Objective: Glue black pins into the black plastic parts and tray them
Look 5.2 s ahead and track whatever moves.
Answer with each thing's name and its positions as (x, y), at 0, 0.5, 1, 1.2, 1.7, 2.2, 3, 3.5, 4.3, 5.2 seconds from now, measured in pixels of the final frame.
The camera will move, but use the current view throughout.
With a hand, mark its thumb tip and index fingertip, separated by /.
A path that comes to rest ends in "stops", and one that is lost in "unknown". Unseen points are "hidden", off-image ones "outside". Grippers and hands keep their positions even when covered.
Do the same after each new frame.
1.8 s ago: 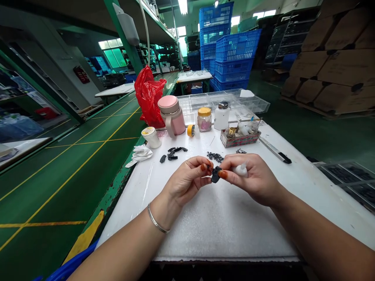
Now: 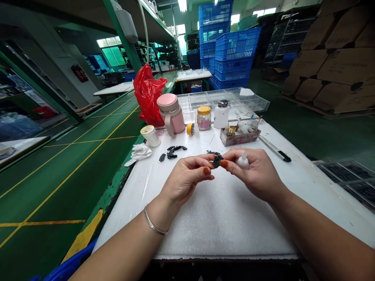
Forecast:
small white glue bottle: (243, 162) (237, 153) (259, 147) (254, 147) (252, 149) (253, 149) (254, 150) (253, 150) (253, 150) (266, 140)
black plastic part: (216, 161) (208, 161) (202, 159) stops
right hand: (217, 161)/(221, 169) (235, 144)/(225, 148) (238, 153)/(245, 146) (239, 150)/(241, 146) (238, 152)/(241, 148) (239, 152)/(241, 149) (240, 153)/(242, 148) (240, 154)/(243, 148) (239, 154)/(242, 148) (259, 140)/(257, 137)

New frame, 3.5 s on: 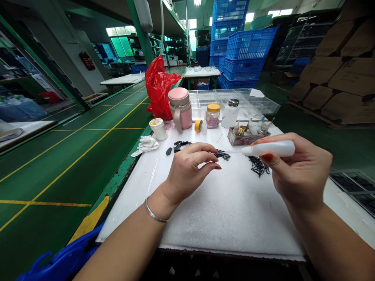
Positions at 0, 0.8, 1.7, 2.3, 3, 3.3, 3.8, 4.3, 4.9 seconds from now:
small white glue bottle: (272, 148) (272, 149) (285, 140) (252, 155) (259, 169) (258, 171) (254, 172) (253, 172) (258, 181)
black plastic part: (215, 155) (215, 155) (215, 156) (223, 154) (228, 168) (226, 170) (224, 171) (224, 171) (225, 184)
left hand: (220, 162)/(220, 163) (220, 162)/(221, 163) (221, 163)/(221, 163) (226, 165)/(220, 161) (219, 159)/(216, 160) (219, 158)/(218, 160) (223, 160)/(219, 165) (223, 161)/(220, 166) (225, 176)/(219, 177)
right hand: (256, 152)/(260, 146) (255, 151)/(259, 146) (279, 139)/(275, 136) (228, 160)/(225, 163) (229, 167)/(235, 174) (227, 169)/(234, 177) (225, 170)/(234, 177) (226, 170)/(234, 179) (228, 186)/(240, 191)

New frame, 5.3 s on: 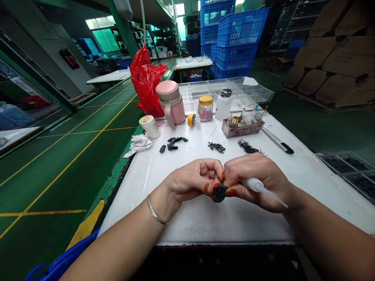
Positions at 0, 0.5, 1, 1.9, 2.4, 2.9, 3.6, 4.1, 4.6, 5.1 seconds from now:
small white glue bottle: (255, 186) (251, 185) (253, 161) (245, 155) (242, 153) (241, 153) (240, 153) (240, 152) (240, 149) (240, 153)
black plastic part: (219, 193) (220, 193) (221, 172) (218, 155) stops
left hand: (216, 190)/(219, 178) (216, 189)/(210, 182) (220, 170)/(222, 163) (224, 164)/(216, 151) (218, 161)/(216, 150) (218, 161)/(217, 149) (217, 162)/(218, 154) (216, 163)/(220, 153) (217, 160)/(217, 148) (221, 164)/(218, 152)
right hand: (224, 193)/(236, 199) (222, 190)/(232, 200) (224, 172)/(232, 177) (218, 158)/(226, 165) (218, 156)/(223, 161) (217, 158)/(220, 161) (216, 164)/(221, 164) (216, 158)/(220, 159) (216, 157)/(221, 159) (215, 159)/(222, 163)

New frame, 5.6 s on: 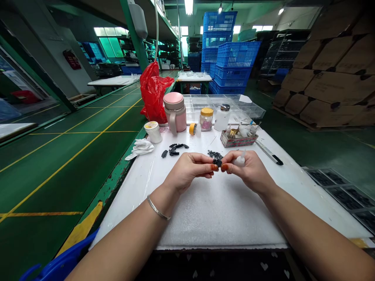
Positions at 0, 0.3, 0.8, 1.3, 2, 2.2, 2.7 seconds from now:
small white glue bottle: (240, 161) (239, 162) (243, 163) (241, 164) (245, 166) stops

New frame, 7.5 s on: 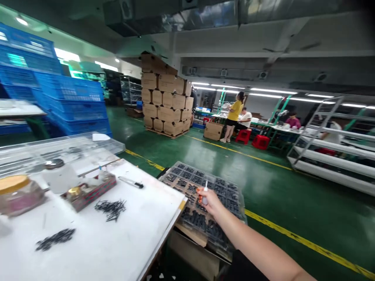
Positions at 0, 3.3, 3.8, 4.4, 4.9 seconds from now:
small white glue bottle: hidden (210, 174) (189, 178) (119, 191) (84, 199)

